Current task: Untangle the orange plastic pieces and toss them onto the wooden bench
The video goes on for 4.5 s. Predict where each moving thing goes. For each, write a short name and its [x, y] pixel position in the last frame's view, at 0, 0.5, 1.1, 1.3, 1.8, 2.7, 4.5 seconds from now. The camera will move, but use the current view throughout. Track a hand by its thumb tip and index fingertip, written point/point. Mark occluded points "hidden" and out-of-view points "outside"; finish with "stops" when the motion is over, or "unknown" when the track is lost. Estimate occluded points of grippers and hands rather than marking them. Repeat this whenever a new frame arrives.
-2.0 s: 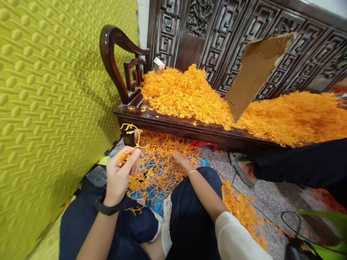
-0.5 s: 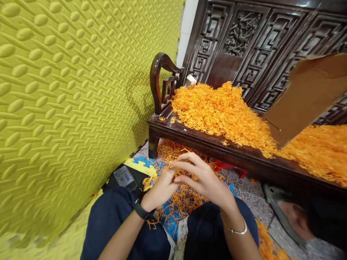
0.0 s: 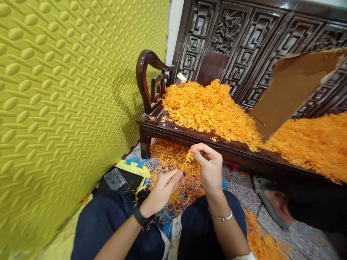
orange plastic branched sprig: [178, 173] [168, 170] [148, 158] [163, 160] [175, 165] [165, 148] [168, 160]
left hand: [181, 172]/[183, 187] [165, 161]/[179, 166] [152, 161]/[161, 148] [156, 164]/[154, 147] [169, 174]/[194, 180] [174, 169]/[163, 147] [175, 167]/[173, 153]

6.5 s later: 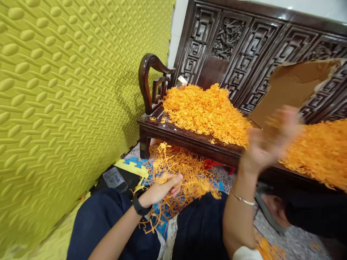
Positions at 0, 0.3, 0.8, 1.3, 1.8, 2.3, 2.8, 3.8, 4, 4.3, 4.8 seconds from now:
orange plastic branched sprig: [182, 184] [174, 186] [185, 193] [178, 184] [176, 195] [185, 207] [179, 182] [185, 195] [184, 175] [167, 162] [160, 148]
left hand: [183, 177]/[171, 195] [182, 190]/[165, 203] [188, 195]/[172, 210] [181, 186]/[165, 204] [184, 199]/[167, 213] [189, 195]/[169, 213] [180, 176]/[167, 192] [188, 180]/[175, 199] [176, 164]/[177, 185] [163, 158]/[174, 157] [150, 153]/[164, 150]
right hand: [219, 134]/[233, 115] [188, 146]/[179, 140] [225, 142]/[223, 144] unknown

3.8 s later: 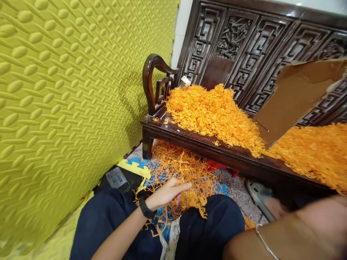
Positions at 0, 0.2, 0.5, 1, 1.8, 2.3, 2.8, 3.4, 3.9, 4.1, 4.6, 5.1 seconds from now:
orange plastic branched sprig: [189, 196] [188, 177] [170, 163] [163, 149] [152, 150] [150, 154] [148, 159] [161, 149] [163, 156] [165, 170] [167, 179] [179, 219]
small orange plastic piece: hidden hidden hidden hidden hidden hidden hidden hidden hidden hidden [173, 172] [255, 105]
left hand: [191, 182]/[178, 201] [179, 165]/[180, 186] [166, 159]/[177, 158] [153, 154]/[167, 151] [149, 156]/[161, 157] [145, 155]/[155, 159] [145, 149]/[149, 154] [153, 155]/[157, 174] [166, 162]/[167, 171] [168, 166]/[168, 182] [168, 177]/[162, 196] [154, 191]/[149, 208]

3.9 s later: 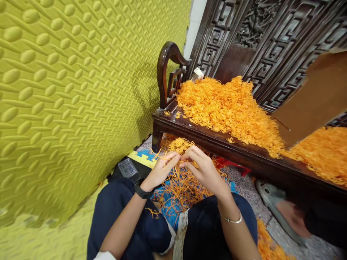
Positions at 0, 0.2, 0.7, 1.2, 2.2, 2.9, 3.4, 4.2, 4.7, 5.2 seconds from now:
orange plastic branched sprig: [177, 150] [181, 165] [185, 173] [200, 214] [189, 168] [199, 175] [173, 139] [191, 147] [211, 159] [182, 146]
small orange plastic piece: hidden hidden [192, 166] [290, 98] hidden hidden hidden hidden hidden hidden
small orange plastic piece: hidden hidden hidden hidden hidden hidden hidden hidden [263, 152] [305, 140]
left hand: [180, 156]/[180, 165] [184, 160]/[183, 177] [186, 171]/[179, 190] [174, 184]/[167, 200] [181, 163]/[181, 166] [180, 171]/[182, 183] [158, 149]/[161, 155] [169, 153]/[165, 160] [186, 169]/[184, 180] [164, 156]/[163, 162]
right hand: [181, 163]/[180, 164] [186, 160]/[187, 163] [193, 163]/[194, 168] [298, 107]/[317, 100] [196, 157]/[195, 149] unknown

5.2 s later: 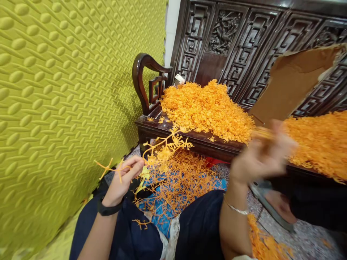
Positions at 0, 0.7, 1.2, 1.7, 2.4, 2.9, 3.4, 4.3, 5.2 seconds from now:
orange plastic branched sprig: [162, 150] [168, 161] [208, 184] [176, 161] [187, 162] [193, 186] [149, 135] [175, 149] [164, 141]
left hand: [143, 163]/[143, 169] [149, 167]/[149, 175] [186, 189]/[187, 202] [159, 164]/[161, 174] [173, 171]/[175, 179] [173, 180]/[174, 192] [140, 151]/[145, 156] [173, 166]/[177, 171] [154, 155]/[158, 159]
right hand: [230, 135]/[249, 120] [189, 145]/[186, 140] [276, 142]/[275, 145] [206, 126]/[210, 114] [210, 136]/[210, 136] [271, 143]/[277, 144] [199, 129]/[204, 116] [190, 143]/[189, 141] [223, 111]/[227, 105]

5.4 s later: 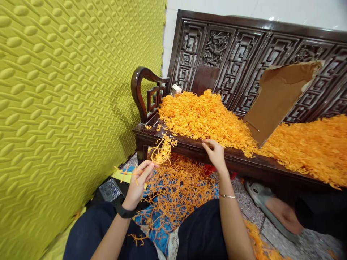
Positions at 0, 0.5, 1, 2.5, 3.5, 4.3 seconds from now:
orange plastic branched sprig: [162, 150] [163, 151] [154, 147] [154, 151] [156, 149] [169, 154]
left hand: [153, 164]/[157, 168] [153, 164]/[158, 168] [145, 161]/[150, 164] [145, 162]/[149, 165] [148, 161]/[153, 164] [160, 167]/[159, 173]
right hand: [203, 141]/[202, 140] [186, 151]/[183, 149] [175, 178]/[174, 178] [176, 183]/[177, 180] [203, 140]/[204, 139] [184, 146]/[181, 139]

